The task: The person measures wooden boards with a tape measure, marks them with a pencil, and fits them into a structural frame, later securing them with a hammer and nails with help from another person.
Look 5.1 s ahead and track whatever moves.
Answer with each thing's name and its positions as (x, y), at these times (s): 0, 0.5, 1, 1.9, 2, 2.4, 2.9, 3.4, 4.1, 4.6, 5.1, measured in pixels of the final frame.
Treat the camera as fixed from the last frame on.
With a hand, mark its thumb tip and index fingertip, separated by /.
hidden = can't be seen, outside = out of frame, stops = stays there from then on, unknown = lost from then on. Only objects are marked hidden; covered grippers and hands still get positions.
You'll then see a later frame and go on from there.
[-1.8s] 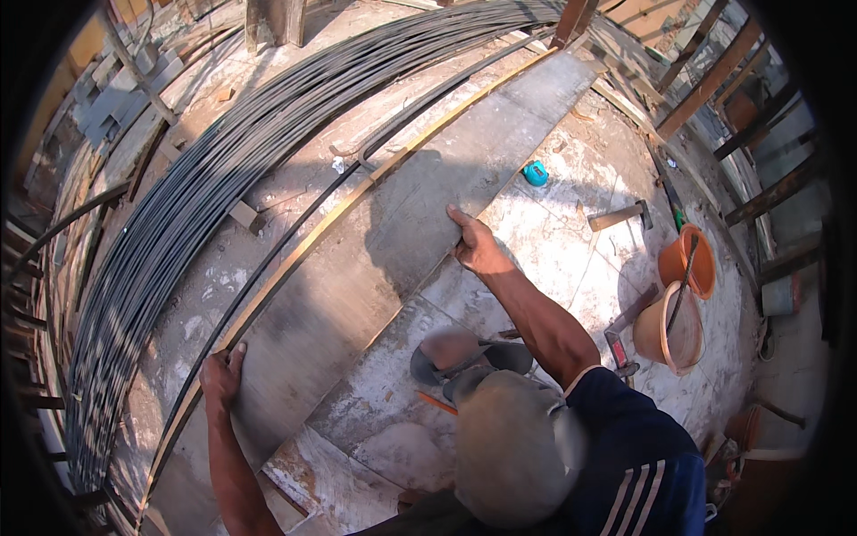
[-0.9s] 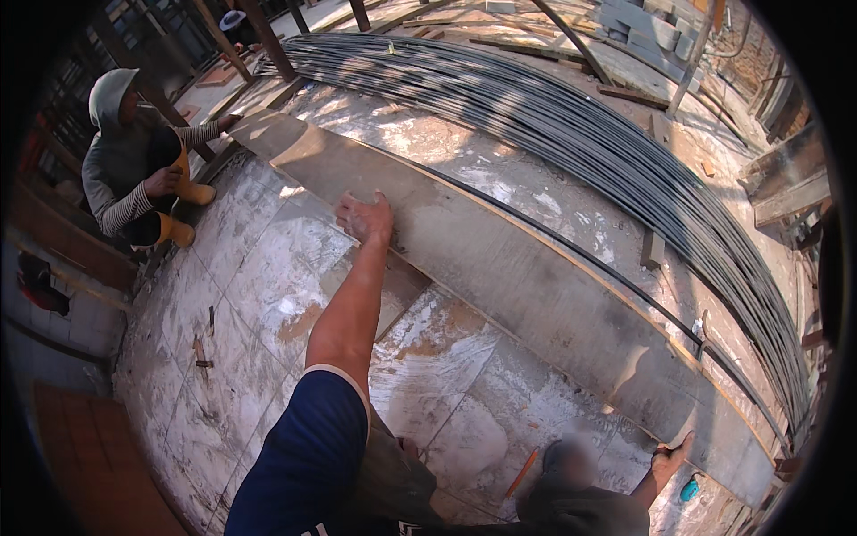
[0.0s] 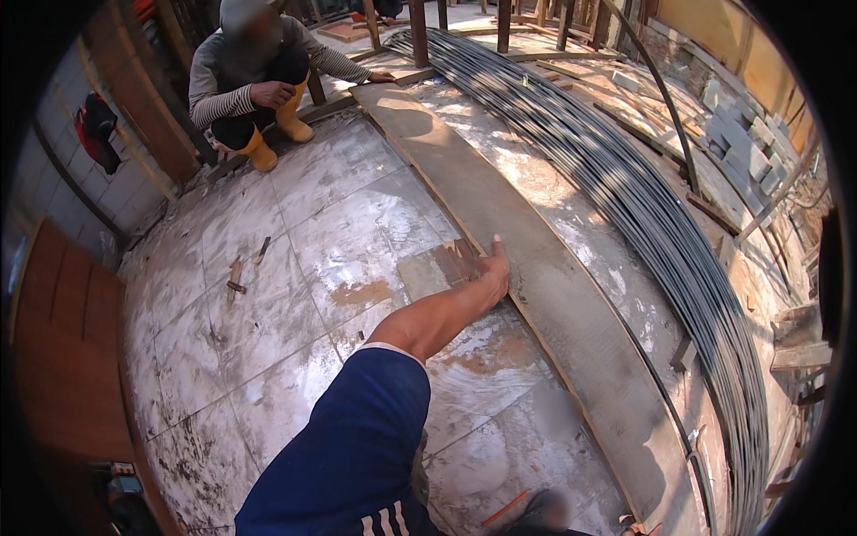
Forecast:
long grey plywood board: (560, 306) (575, 313) (593, 350) (640, 475) (644, 478) (654, 491) (654, 487) (654, 487) (552, 414) (553, 399) (590, 335)
left hand: (491, 235)/(485, 259) (516, 251)/(504, 274) (503, 236)/(498, 257) (668, 470)/(664, 442) (667, 473)/(662, 445) (668, 473)/(672, 451) (678, 468)/(681, 454) (682, 470)/(678, 456) (577, 373)/(586, 350) (496, 280)/(479, 265) (427, 184)/(411, 199)
right hand: (646, 493)/(655, 492) (660, 469)/(658, 464) (657, 532)/(655, 522) outside/(650, 535) outside/(648, 535) outside outside outside outside outside/(643, 532) (623, 451)/(654, 418)

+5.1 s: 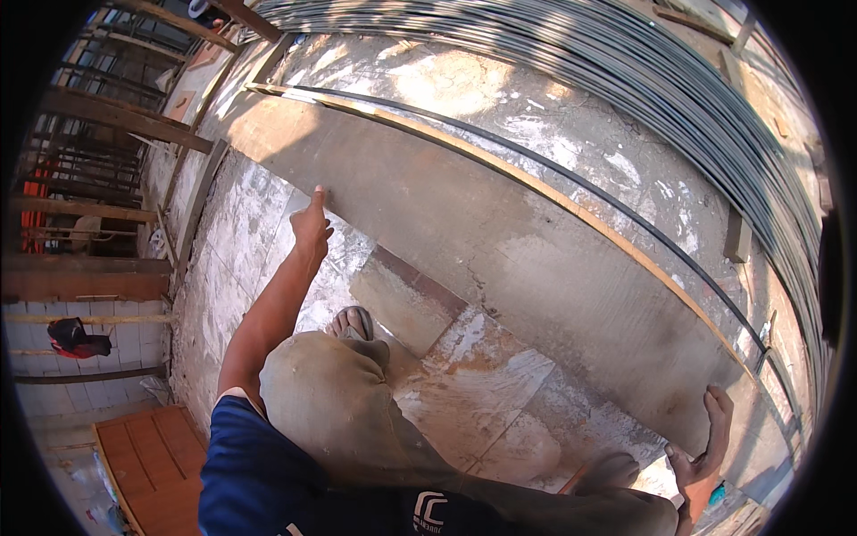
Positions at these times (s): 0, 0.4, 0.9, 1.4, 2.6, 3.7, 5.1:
long grey plywood board: (596, 311) (565, 278) (530, 191) (507, 165) (565, 259) (483, 193) (508, 192)
left hand: (317, 187)/(318, 207) (334, 186)/(354, 177) (343, 97)/(352, 94) (316, 83)/(338, 85) (342, 159)/(359, 152) (368, 152)/(389, 147) (374, 116)/(383, 118)
right hand: (662, 451)/(703, 395) (583, 358)/(566, 312) (639, 338)/(613, 249) (656, 332)/(626, 234) (588, 347)/(571, 276) (479, 133)/(498, 124) (478, 107)/(497, 124)

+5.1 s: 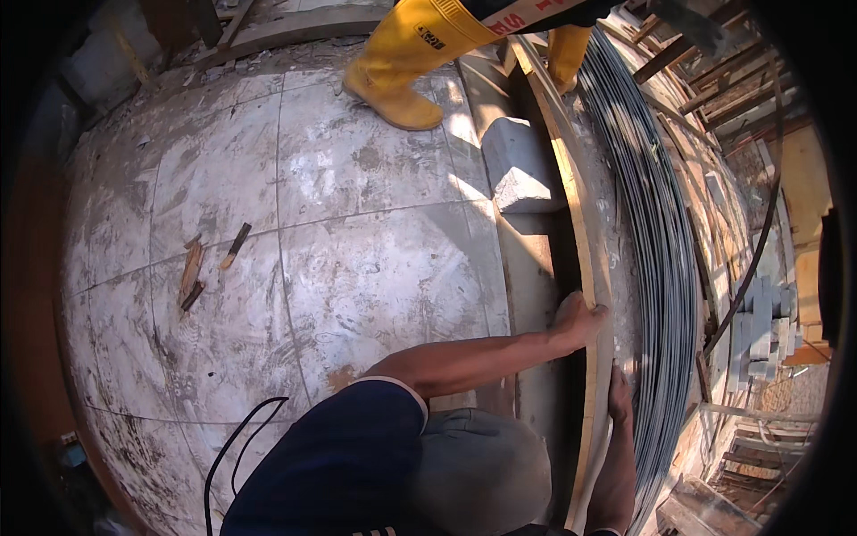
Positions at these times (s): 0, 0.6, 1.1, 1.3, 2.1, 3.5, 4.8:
long grey plywood board: (593, 435) (601, 419) (579, 419) (577, 422) (558, 427) (496, 360) (496, 360)
left hand: (607, 315)/(599, 309) (603, 318)/(600, 309) (574, 306)/(573, 307) (569, 307)/(567, 310) (498, 302)/(492, 295) (493, 304)/(490, 298) (440, 430)/(394, 371)
right hand: (622, 365)/(606, 366) (622, 368)/(612, 370) (615, 364)/(611, 373) (614, 357)/(608, 365) (604, 339)/(603, 354) (603, 337)/(602, 351) (566, 390)/(594, 371)

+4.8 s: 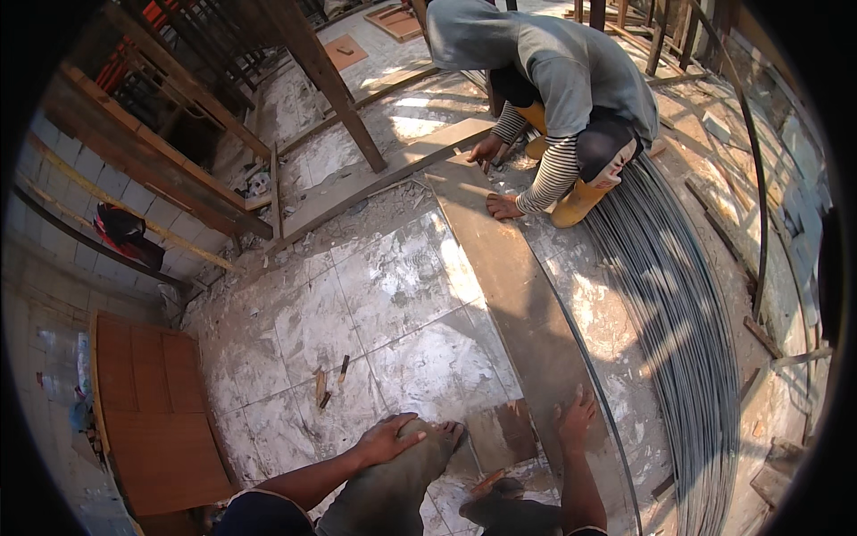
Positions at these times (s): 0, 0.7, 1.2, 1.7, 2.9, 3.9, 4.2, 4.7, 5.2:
left hand: (423, 436)/(414, 417) (317, 475)/(327, 472) (270, 301)/(280, 312) (245, 58)/(255, 69) outside stops
right hand: (556, 410)/(579, 391) (467, 472)/(476, 455) (467, 289)/(477, 309) (423, 176)/(438, 197) (344, 158)/(350, 172) (349, 148)/(358, 161) (349, 159)/(358, 173) stops

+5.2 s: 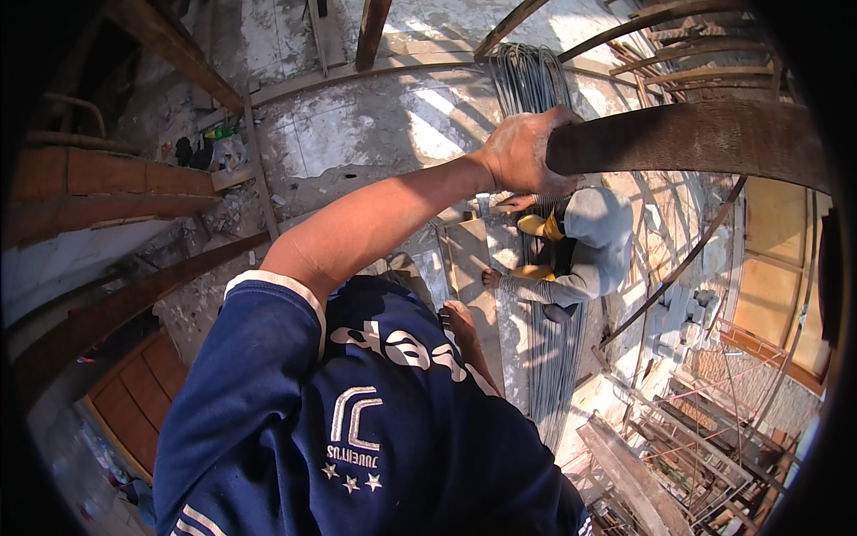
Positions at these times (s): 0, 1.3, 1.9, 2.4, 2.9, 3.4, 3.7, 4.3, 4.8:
left hand: (574, 183)/(575, 126) (558, 165)/(561, 113) (546, 189)/(525, 129) (465, 200)/(465, 203) (479, 198)/(478, 207) (486, 201)/(479, 196) (472, 190)/(469, 185) (466, 197)/(468, 195) (465, 214)/(478, 207)
right hand: (445, 303)/(442, 303) (440, 327)/(435, 329) (434, 342)/(437, 339) (445, 284)/(461, 272) (460, 283)/(471, 270) stops

